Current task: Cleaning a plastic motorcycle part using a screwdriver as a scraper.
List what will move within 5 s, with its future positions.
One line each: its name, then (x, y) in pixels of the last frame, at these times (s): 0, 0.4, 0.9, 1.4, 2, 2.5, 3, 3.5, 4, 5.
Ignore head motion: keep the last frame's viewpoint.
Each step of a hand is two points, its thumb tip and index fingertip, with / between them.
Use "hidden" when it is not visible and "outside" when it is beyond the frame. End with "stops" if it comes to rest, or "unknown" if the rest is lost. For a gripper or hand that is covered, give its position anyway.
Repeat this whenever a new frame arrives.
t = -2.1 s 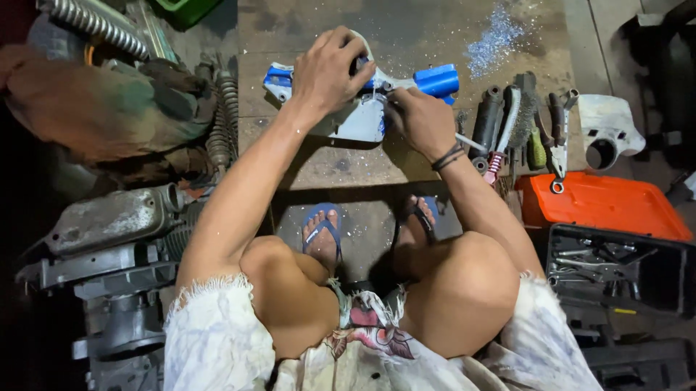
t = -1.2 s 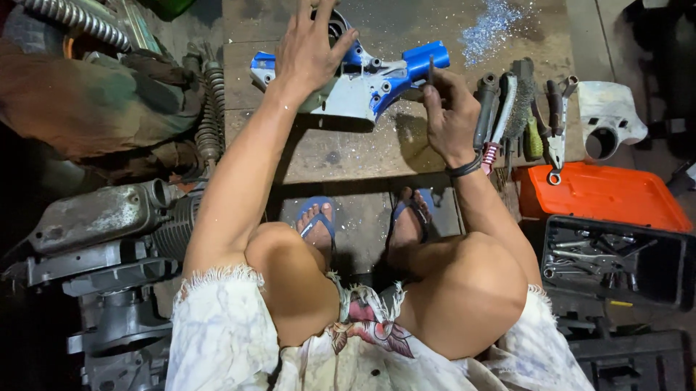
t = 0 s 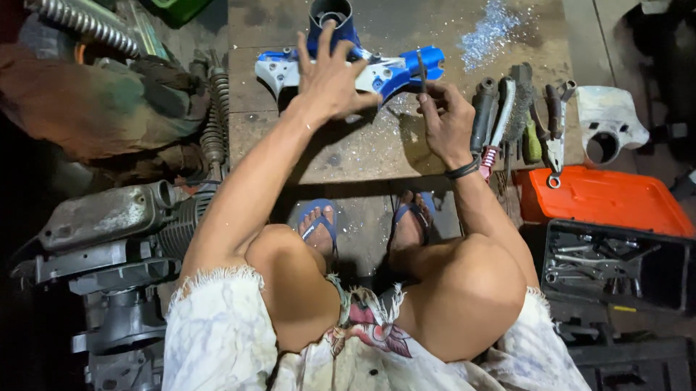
blue and white plastic motorcycle handlebar cover: (353, 67) (353, 69) (354, 69) (353, 69) (354, 88) stops
long thin metal screwdriver: (422, 76) (418, 80) (422, 81) (413, 102) (384, 115) (380, 112) (381, 113) (382, 116) (381, 113) (383, 130)
left hand: (383, 102)/(368, 66) (384, 108)/(368, 50) (383, 106)/(366, 51) (378, 112)/(373, 61) (356, 64)/(339, 33) (350, 69)/(342, 33) (349, 72)/(343, 37) (350, 75)/(345, 43) stops
right hand: (425, 93)/(426, 85) (421, 96)/(423, 88) (423, 97)/(428, 88) (410, 106)/(409, 78) (380, 123)/(378, 101) (377, 114)/(371, 94) (380, 115)/(373, 95) (381, 119)/(374, 100) (380, 116)/(373, 97) (376, 131)/(372, 113)

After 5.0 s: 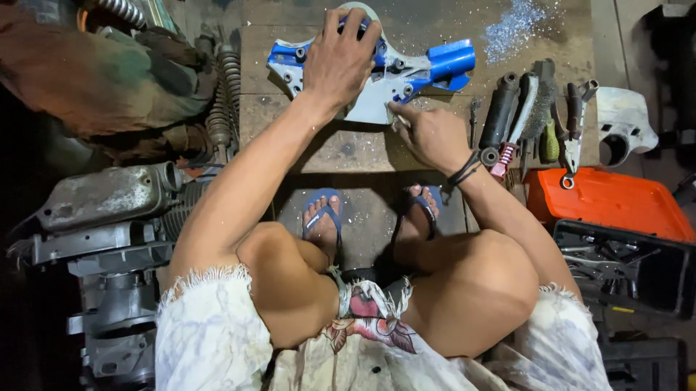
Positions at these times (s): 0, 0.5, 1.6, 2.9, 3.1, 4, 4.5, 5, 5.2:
long thin metal screwdriver: (402, 122) (402, 116) (401, 124) (399, 123) (399, 119) (428, 145) (495, 68) (471, 81) (481, 84)
right hand: (396, 122)/(392, 104) (400, 121)/(395, 101) (403, 130)/(393, 110) (391, 125)/(388, 106) (394, 124)/(389, 104) (422, 105)/(418, 85) (443, 87)/(433, 86) (420, 85)/(422, 87) (424, 82)/(427, 84)

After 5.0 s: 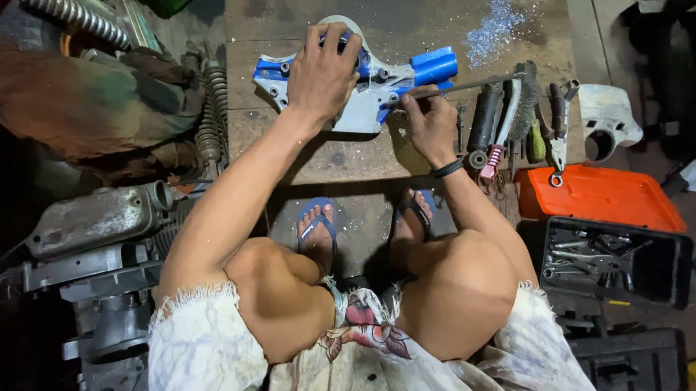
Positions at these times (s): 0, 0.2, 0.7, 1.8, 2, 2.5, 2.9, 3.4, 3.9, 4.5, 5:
long thin metal screwdriver: (455, 89) (465, 92) (455, 94) (445, 93) (452, 96) (444, 94) (452, 94) (470, 94) (465, 92) stops

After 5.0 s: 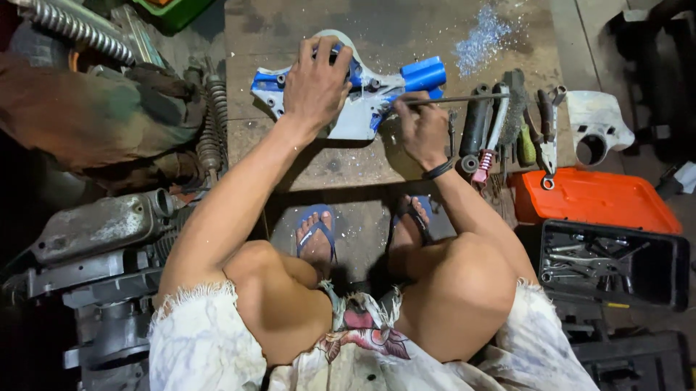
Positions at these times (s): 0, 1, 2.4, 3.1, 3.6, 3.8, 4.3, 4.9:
long thin metal screwdriver: (448, 100) (431, 103) (430, 89) (442, 102) (466, 102) (450, 130) (421, 143) (412, 143)
right hand: (398, 102)/(399, 100) (391, 110)/(391, 108) (386, 108)/(388, 106) (396, 105)/(396, 107) (417, 98)/(418, 97) (418, 108)/(416, 105) (402, 120)/(401, 110) (393, 116)/(402, 121)

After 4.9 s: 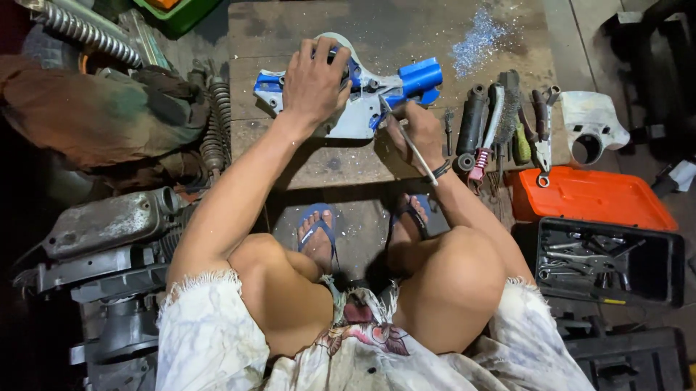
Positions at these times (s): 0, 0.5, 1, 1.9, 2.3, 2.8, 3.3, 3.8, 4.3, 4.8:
long thin metal screwdriver: (409, 141) (415, 136) (423, 131) (435, 109) (440, 110) (435, 120) (434, 122) (426, 129) (436, 125) (430, 129)
right hand: (391, 115)/(399, 120) (398, 111)/(404, 113) (403, 108)/(411, 112) (407, 93)/(411, 101) (406, 94)/(416, 103) (403, 95)/(414, 107) (408, 97)/(417, 113) (401, 102)/(404, 109) stops

